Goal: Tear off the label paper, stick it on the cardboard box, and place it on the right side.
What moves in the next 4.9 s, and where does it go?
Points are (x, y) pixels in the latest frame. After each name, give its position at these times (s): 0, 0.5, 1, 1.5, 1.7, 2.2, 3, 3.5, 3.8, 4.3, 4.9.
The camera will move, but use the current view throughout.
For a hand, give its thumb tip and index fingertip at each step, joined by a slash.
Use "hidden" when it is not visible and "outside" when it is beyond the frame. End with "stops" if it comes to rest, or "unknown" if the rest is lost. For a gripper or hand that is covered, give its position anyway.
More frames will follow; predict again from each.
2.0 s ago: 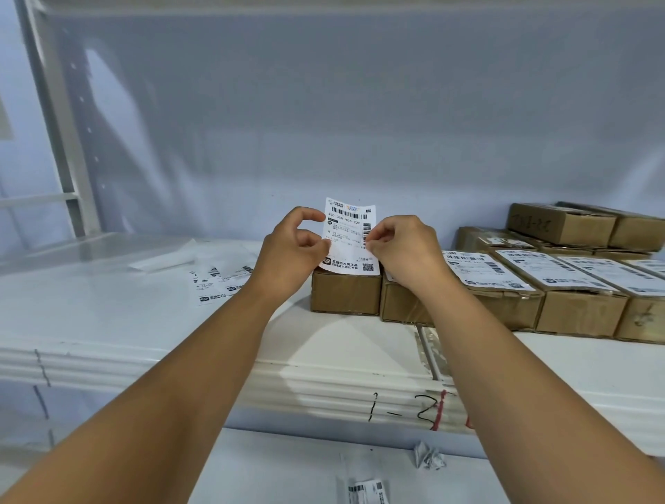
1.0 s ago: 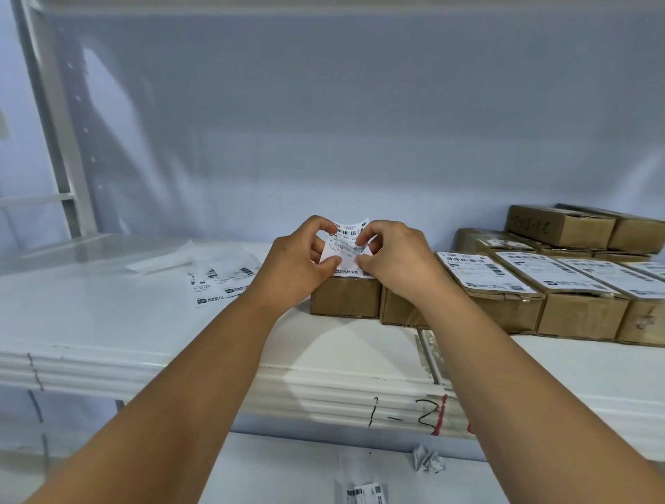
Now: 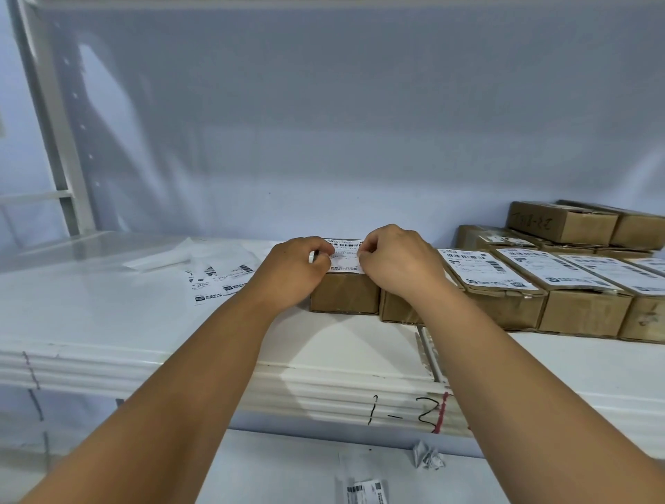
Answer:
cardboard box with torn label remnants: (561, 222) (561, 222) (561, 222) (561, 222) (561, 222) (561, 222) (561, 222) (560, 214) (551, 218) (545, 221) (484, 173)
left hand: (321, 248)/(336, 246) (319, 251)/(340, 248) (327, 251)/(327, 229) (328, 249)/(314, 212) (313, 233)/(305, 212) (315, 248)/(332, 245) (417, 229)/(421, 218) (482, 245)/(472, 247) (480, 253)/(475, 258) (478, 253)/(476, 257) (477, 193)/(471, 178)
right hand: (368, 251)/(358, 250) (373, 250)/(361, 253) (367, 242)/(357, 254) (331, 248)/(312, 234) (334, 246)/(306, 230) (348, 272)/(331, 256) (449, 238)/(424, 242) (560, 224)/(564, 196) (564, 234)/(580, 204) (554, 224)/(566, 207) (491, 194)/(515, 160)

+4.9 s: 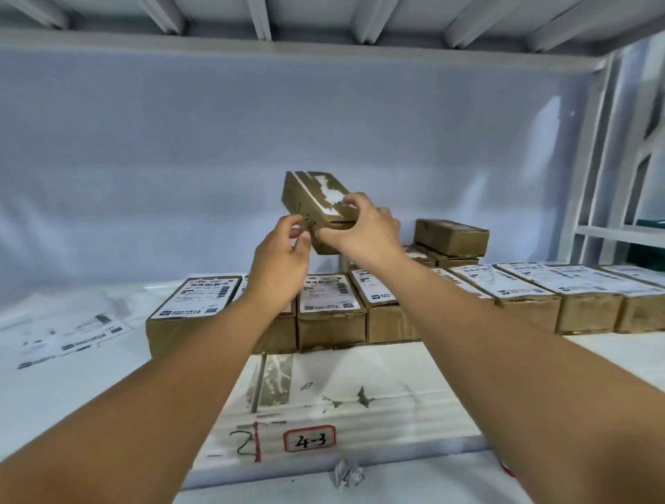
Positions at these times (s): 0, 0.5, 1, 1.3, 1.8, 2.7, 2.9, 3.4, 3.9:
cardboard box with torn label remnants: (318, 208) (198, 230) (36, 266) outside outside outside outside outside outside
white shipping label: hidden hidden hidden hidden (6, 336) outside outside (56, 265) (70, 264)
left hand: (305, 228)/(305, 213) (195, 232)/(201, 225) (43, 336)/(77, 319) (63, 353)/(89, 338) (23, 351)/(10, 362) outside outside outside/(8, 307) (2, 319)/(10, 318)
right hand: (319, 227)/(343, 195) (196, 247)/(241, 209) (81, 277)/(142, 225) (9, 299)/(77, 245) (2, 339)/(74, 287) (23, 350)/(99, 297) outside/(63, 279) (85, 295)/(80, 273) (94, 296)/(96, 268)

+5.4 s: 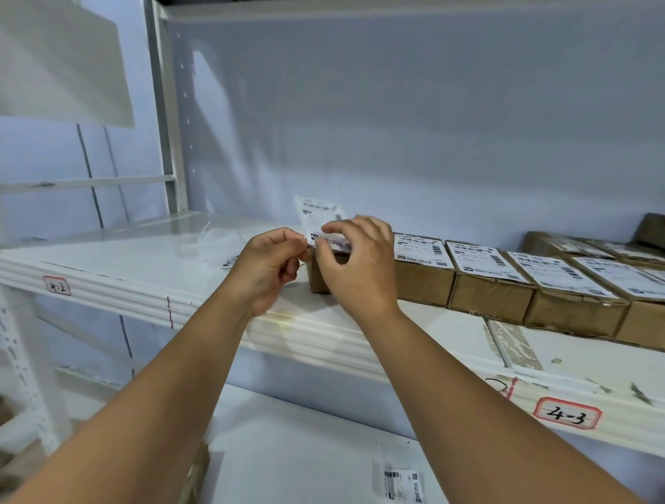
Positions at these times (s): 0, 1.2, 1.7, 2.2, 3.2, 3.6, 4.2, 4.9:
white shipping label: (323, 221) (327, 213) (338, 189) (336, 203) (332, 205) (335, 207) (324, 212) (335, 227)
translucent label backing paper: hidden (280, 216) (184, 198) (188, 231) (197, 249) stops
left hand: (305, 244)/(304, 248) (261, 235)/(263, 233) (168, 228)/(170, 221) (193, 239)/(182, 236) (329, 210)/(338, 212) (318, 222)/(332, 223) (330, 257)/(324, 226) (324, 255)/(327, 234)
right hand: (317, 236)/(320, 229) (373, 212)/(364, 222) (381, 207)/(377, 208) (344, 226)/(349, 219) (332, 231)/(352, 213) (356, 226)/(349, 223) (355, 238)/(343, 232) (362, 240)/(349, 233)

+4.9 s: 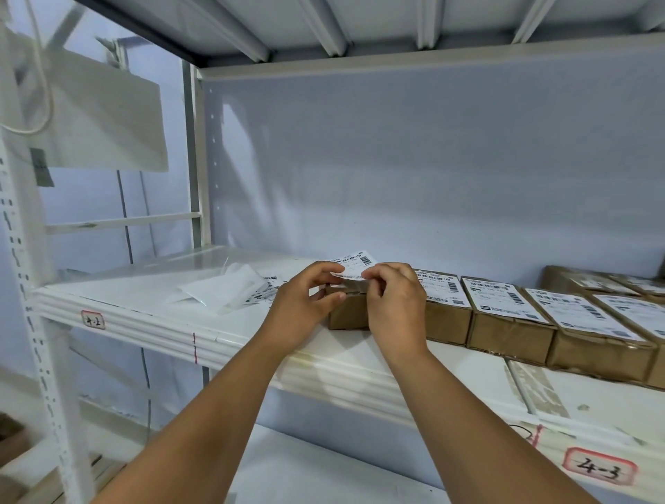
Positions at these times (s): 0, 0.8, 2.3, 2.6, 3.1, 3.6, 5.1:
white shipping label: (352, 266) (350, 272) (349, 272) (349, 274) (348, 275) (356, 275) (376, 273)
left hand: (342, 293)/(344, 272) (338, 287)/(342, 273) (331, 280)/(341, 278) (340, 285)/(345, 283) (341, 287)/(348, 285) (338, 288)/(350, 280) (309, 280)/(323, 266)
right hand: (379, 278)/(365, 272) (377, 280)/(366, 272) (368, 279)/(357, 278) (370, 281)/(357, 279) (372, 282)/(361, 268) (363, 313)/(352, 305) (388, 264)/(385, 266)

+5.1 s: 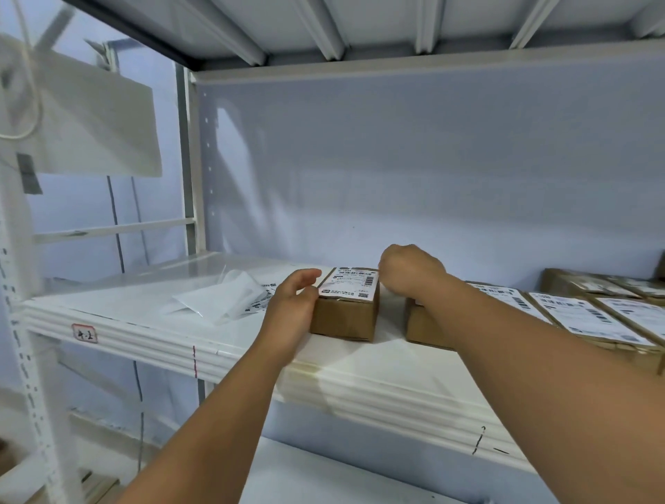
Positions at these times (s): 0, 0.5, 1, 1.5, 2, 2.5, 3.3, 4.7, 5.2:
cardboard box with torn label remnants: (346, 303) (379, 302) (380, 298) (383, 298) stops
cardboard box with yellow sticker: outside outside outside outside outside outside outside (336, 275) (308, 263)
left hand: (313, 287)/(327, 273) (368, 286)/(375, 283) (353, 283)/(369, 281) (360, 283)/(377, 287) (478, 282)/(489, 260) (639, 287)/(638, 270) (664, 282)/(657, 277) (286, 285)/(297, 270) (296, 318)/(288, 316)
right hand: (392, 270)/(388, 272) (420, 283)/(427, 287) (423, 276)/(436, 294) (413, 291)/(436, 302) (504, 280)/(505, 269) outside outside (313, 310)/(339, 255) (285, 295)/(313, 246)

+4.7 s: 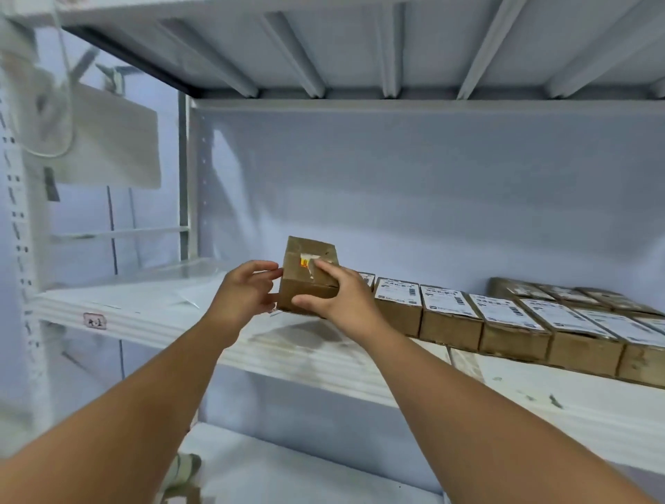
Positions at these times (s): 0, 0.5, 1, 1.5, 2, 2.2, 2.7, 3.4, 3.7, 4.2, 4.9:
cardboard box with yellow sticker: (309, 274) (286, 264) (267, 276) (264, 280) (270, 292) (270, 292) (282, 302) stops
white shipping label: hidden hidden hidden (233, 281) (219, 272) (241, 267) (284, 242) (305, 251) stops
left hand: (269, 280)/(278, 269) (277, 311)/(270, 310) (236, 298)/(236, 300) (221, 281)/(221, 286) (208, 265)/(214, 271) (225, 274)/(222, 260) (277, 264)/(280, 258) (276, 276)/(282, 266) stops
right hand: (289, 298)/(311, 258) (267, 288)/(292, 251) (252, 293)/(274, 260) (251, 299)/(274, 265) (266, 298)/(273, 275) (265, 291)/(272, 266) (277, 275)/(289, 247) (306, 269)/(310, 251) (304, 269)/(310, 252) (305, 268)/(311, 251) (303, 269)/(304, 251)

